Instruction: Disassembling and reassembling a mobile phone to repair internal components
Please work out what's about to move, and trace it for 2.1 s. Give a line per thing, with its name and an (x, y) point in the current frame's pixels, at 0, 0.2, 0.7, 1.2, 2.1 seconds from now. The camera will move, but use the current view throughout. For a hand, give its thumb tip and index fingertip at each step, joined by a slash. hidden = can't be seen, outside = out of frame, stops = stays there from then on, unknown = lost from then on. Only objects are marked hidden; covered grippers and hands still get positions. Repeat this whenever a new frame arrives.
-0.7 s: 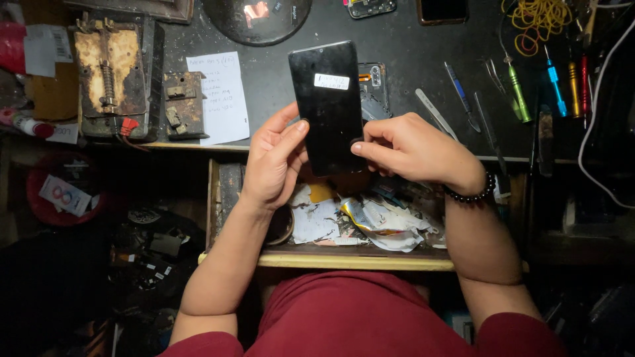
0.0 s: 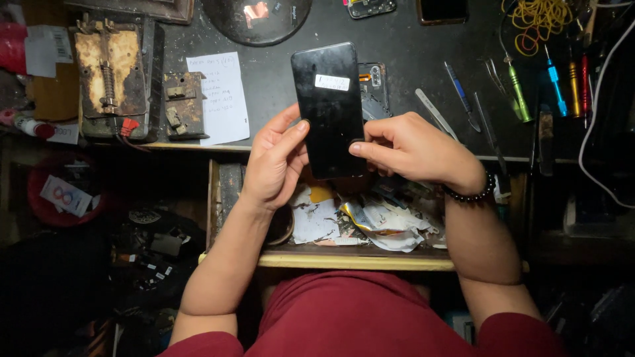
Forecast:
black smartphone with open back: (329, 109) (328, 110) (329, 112) (324, 108) (305, 132)
left hand: (304, 125)/(310, 105) (304, 126)/(310, 104) (305, 124)/(313, 103) (301, 120)/(309, 95) (275, 112)/(343, 113)
right hand: (355, 151)/(373, 164) (354, 151)/(370, 163) (353, 153)/(367, 163) (349, 150)/(366, 160) (340, 123)/(342, 122)

